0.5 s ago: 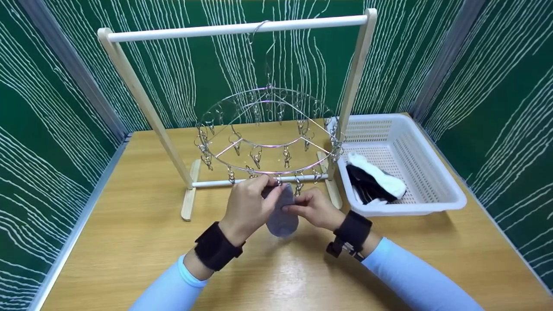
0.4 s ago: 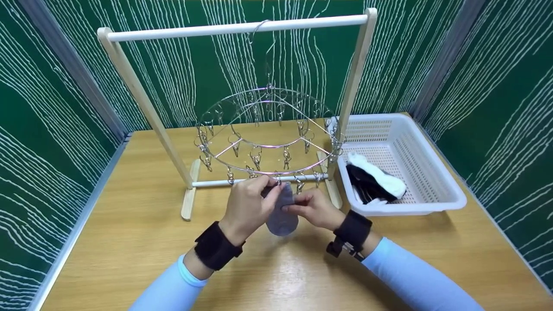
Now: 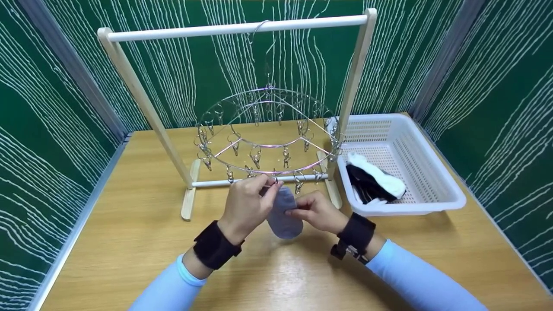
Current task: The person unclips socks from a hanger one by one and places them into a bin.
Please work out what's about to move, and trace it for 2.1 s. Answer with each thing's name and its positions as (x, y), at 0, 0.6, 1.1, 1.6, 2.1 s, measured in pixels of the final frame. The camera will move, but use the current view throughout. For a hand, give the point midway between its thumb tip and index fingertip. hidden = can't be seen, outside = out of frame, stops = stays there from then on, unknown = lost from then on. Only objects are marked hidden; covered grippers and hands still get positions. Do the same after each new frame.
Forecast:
gray sock: (283, 214) (301, 219) (333, 202) (369, 171) hidden
right hand: (299, 213) (314, 212) (346, 194) (382, 162) unknown

